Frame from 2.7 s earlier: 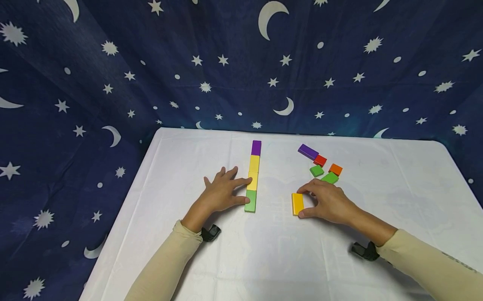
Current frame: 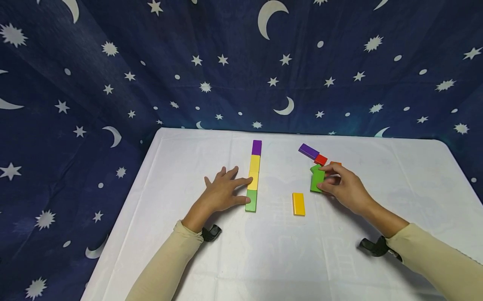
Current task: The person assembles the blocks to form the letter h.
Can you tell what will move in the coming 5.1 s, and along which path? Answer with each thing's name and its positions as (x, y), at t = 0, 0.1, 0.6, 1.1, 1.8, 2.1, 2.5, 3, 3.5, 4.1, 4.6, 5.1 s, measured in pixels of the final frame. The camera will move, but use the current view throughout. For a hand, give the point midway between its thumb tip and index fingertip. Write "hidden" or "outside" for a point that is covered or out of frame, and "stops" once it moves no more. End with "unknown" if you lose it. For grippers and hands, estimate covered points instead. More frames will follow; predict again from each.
long green rectangular block: (318, 181) (317, 182) (308, 180) (302, 179) (298, 181) stops
right hand: (322, 179) (320, 178) (312, 177) (306, 177) (302, 178) (303, 178) (303, 179) (303, 181) (303, 183) (303, 194) stops

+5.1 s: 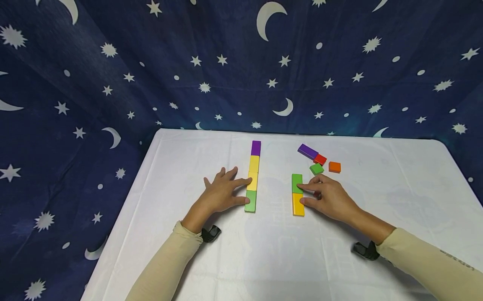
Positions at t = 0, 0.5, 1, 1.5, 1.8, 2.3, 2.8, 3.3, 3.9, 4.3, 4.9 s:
long purple rectangular block: (308, 151) (308, 151) (308, 151) (308, 151) (308, 151) (307, 152) (307, 152) (307, 152) (298, 150) (281, 153) (272, 158)
right hand: (302, 195) (302, 195) (302, 195) (302, 194) (306, 177) (312, 152) (313, 150) (312, 151) (302, 147) (284, 149) (275, 155)

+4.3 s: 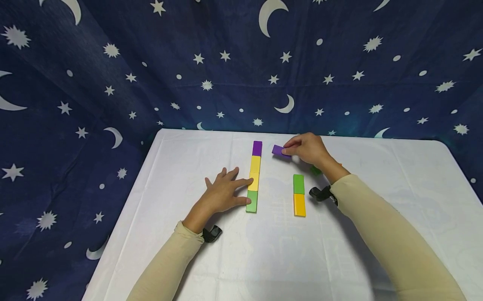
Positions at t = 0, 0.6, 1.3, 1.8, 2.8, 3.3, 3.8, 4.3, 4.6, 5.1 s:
long purple rectangular block: (282, 153) (274, 158) stops
right hand: (286, 149) (277, 155) (280, 155) (279, 156) (278, 156) (279, 156) (279, 156) (278, 156) (282, 152) (301, 147)

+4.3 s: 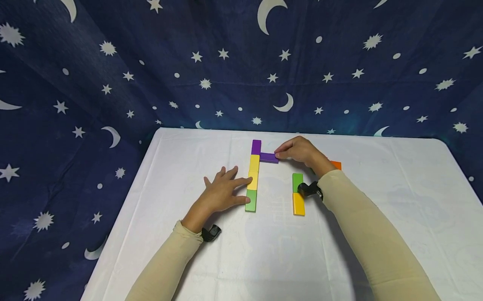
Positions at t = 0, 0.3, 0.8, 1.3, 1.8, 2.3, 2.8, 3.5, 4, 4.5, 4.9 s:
small green square block: (315, 169) (315, 169) (315, 169) (315, 169) (317, 168) (318, 169) (309, 163) (292, 157) (287, 159) stops
right hand: (278, 155) (281, 151) (300, 146) (318, 163) (318, 168) (317, 168) (308, 161) (293, 153) (290, 156) stops

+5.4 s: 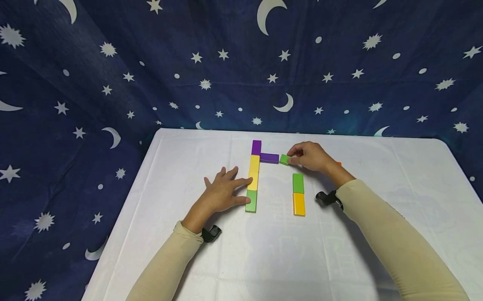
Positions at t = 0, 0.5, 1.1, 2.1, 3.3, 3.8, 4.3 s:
right hand: (291, 158) (289, 159) (289, 158) (290, 158) (292, 155) (314, 145) (327, 159)

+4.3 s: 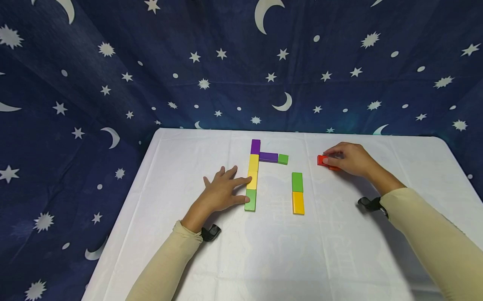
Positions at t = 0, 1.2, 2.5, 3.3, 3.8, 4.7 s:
small red square block: (322, 161) (323, 162) (296, 162) stops
right hand: (326, 157) (323, 163) (298, 158) stops

